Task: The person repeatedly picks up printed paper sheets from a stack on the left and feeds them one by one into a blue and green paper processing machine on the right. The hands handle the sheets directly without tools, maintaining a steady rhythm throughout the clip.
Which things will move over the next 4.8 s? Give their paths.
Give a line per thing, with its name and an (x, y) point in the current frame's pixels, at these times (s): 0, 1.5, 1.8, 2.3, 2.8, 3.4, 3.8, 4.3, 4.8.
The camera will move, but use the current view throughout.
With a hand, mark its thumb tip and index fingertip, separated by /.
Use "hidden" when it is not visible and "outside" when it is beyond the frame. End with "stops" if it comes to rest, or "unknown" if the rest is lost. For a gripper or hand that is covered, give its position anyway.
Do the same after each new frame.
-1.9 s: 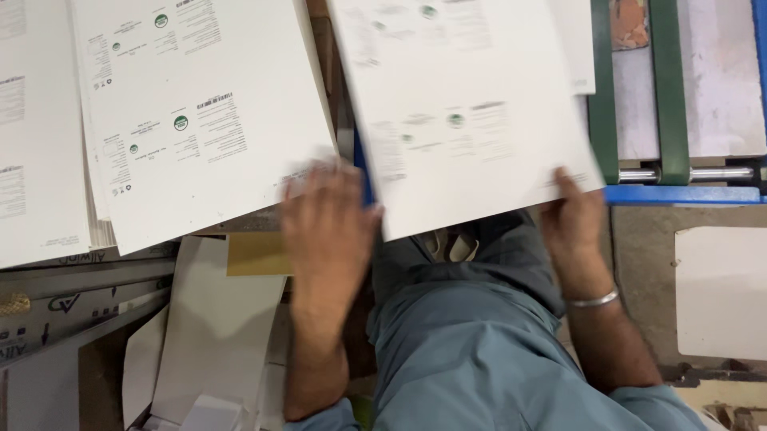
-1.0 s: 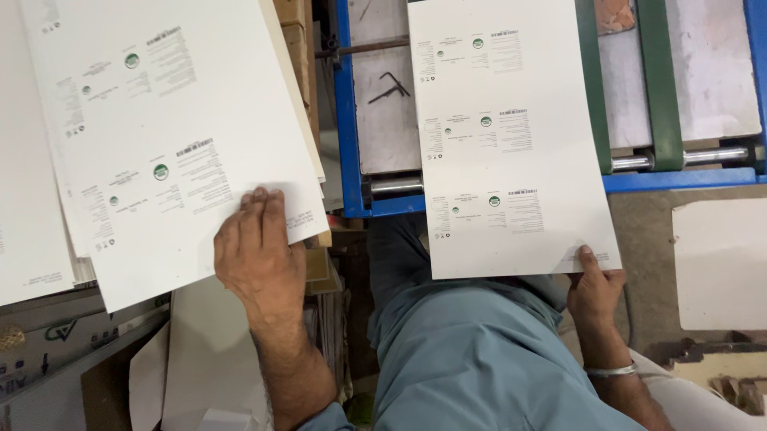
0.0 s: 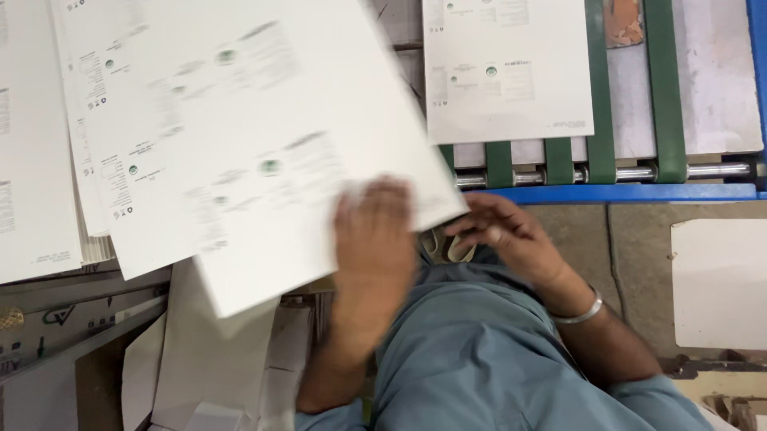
white printed sheet: (282, 120) (522, 95) (520, 62) (505, 41) (505, 41) hidden hidden hidden hidden
white printed sheet: (129, 156) (206, 92) (204, 94) (293, 106) (465, 86) (525, 127) (517, 86) (531, 68) (531, 68)
white printed sheet: hidden hidden hidden (119, 133) (187, 91) (182, 95) (180, 99) (203, 110) (422, 114)
left hand: (403, 230)/(398, 186) (305, 220)/(278, 179) (297, 223)/(279, 182) (408, 226)/(399, 186) (313, 210)/(292, 173) (293, 205)/(281, 176) (296, 210)/(280, 182) (281, 225)/(283, 190) (410, 260)/(395, 225)
right hand: (490, 228)/(468, 198) (592, 203)/(602, 189) (562, 180)/(552, 174) (494, 215)/(471, 190) (593, 165)/(600, 153) (604, 247)/(609, 235) (587, 187)/(593, 174) (519, 204)/(505, 194) (557, 191)/(558, 173)

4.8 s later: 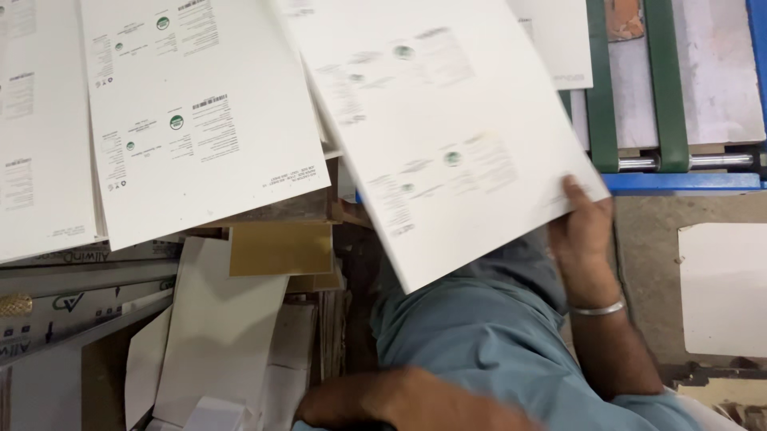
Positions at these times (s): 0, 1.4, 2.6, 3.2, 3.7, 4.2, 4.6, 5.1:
white printed sheet: (431, 102) (517, 64) (436, 13) hidden hidden hidden hidden hidden
white printed sheet: (198, 78) (182, 84) (544, 67) (521, 108) (516, 44) outside outside hidden
white printed sheet: hidden hidden (178, 49) (194, 41) (193, 44) (252, 72) (388, 80) (534, 84)
white printed sheet: hidden hidden hidden hidden hidden (99, 82) (99, 82) (182, 31)
left hand: (420, 242)/(405, 208) (286, 189)/(271, 164) (284, 161)/(266, 135) (266, 163)/(267, 136) (271, 165)/(268, 135) (355, 203)/(347, 161) (391, 191)/(359, 142) (288, 125)/(267, 110)
right hand: (567, 178)/(567, 161) (576, 176)/(563, 172) (612, 185)/(625, 171) (592, 233)/(600, 219) (564, 173)/(550, 167) (503, 199)/(481, 177) (548, 167)/(545, 149) (610, 206)/(617, 192)

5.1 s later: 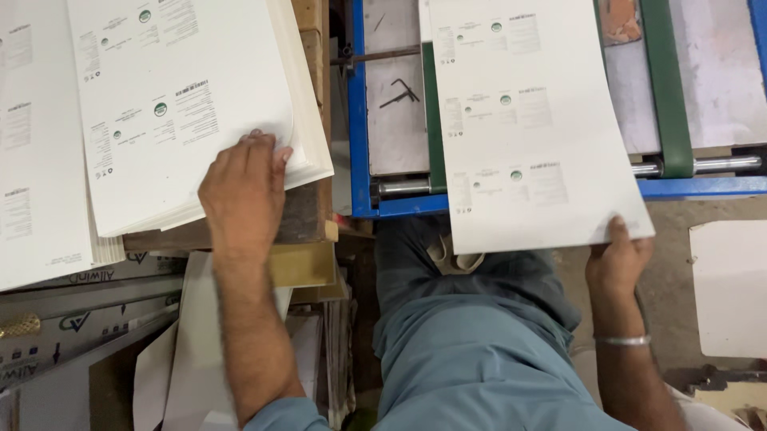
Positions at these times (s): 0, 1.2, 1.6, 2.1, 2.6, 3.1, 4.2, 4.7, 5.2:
white printed sheet: (533, 105) (523, 41) (523, 41) (523, 41) hidden hidden hidden hidden hidden
white printed sheet: (186, 72) (179, 99) (372, 90) (541, 68) (522, 125) (516, 62) hidden hidden hidden
white printed sheet: hidden (290, 139) (290, 139) (193, 84) (195, 87) (198, 85) (496, 74) (523, 128) (519, 75)
left hand: (292, 153)/(270, 139) (247, 196)/(244, 158) (458, 242)/(437, 193) (286, 181)/(280, 164) (283, 177)/(279, 168) (290, 186)/(283, 170) (303, 177)/(257, 140) (274, 176)/(271, 162) (273, 192)/(273, 167)
right hand: (616, 217)/(623, 203) (527, 202)/(511, 191) (503, 195)/(492, 178) (614, 184)/(623, 169) (597, 242)/(603, 230) (556, 192)/(543, 188) (594, 169)/(598, 150) (594, 249)/(591, 239) (589, 177)/(583, 168)

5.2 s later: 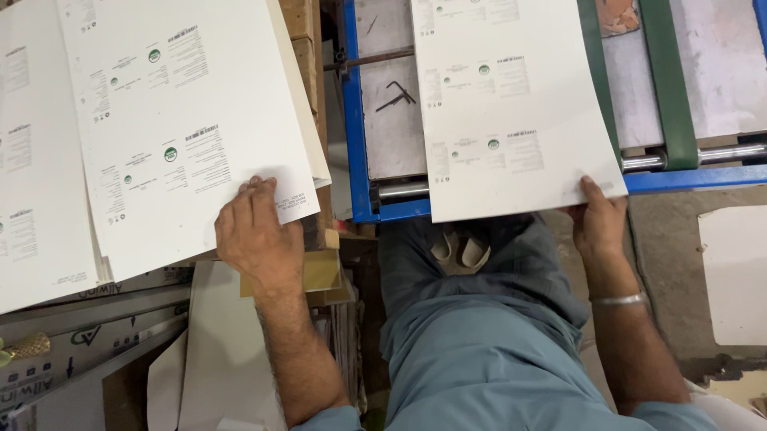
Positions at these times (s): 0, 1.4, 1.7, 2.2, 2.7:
white printed sheet: (513, 78) (514, 12) hidden hidden hidden
white printed sheet: (182, 102) (327, 108) (490, 67) (516, 81) (503, 49)
white printed sheet: hidden (160, 112) (160, 112) (185, 87) (183, 96)
left hand: (270, 207)/(269, 182) (477, 229)/(466, 182) (331, 182)/(280, 138) (282, 183)/(277, 167) (277, 204)/(267, 170)
right hand: (587, 177)/(581, 169) (478, 182)/(468, 158) (595, 142)/(605, 124) (590, 184)/(596, 173) (531, 178)/(516, 173)

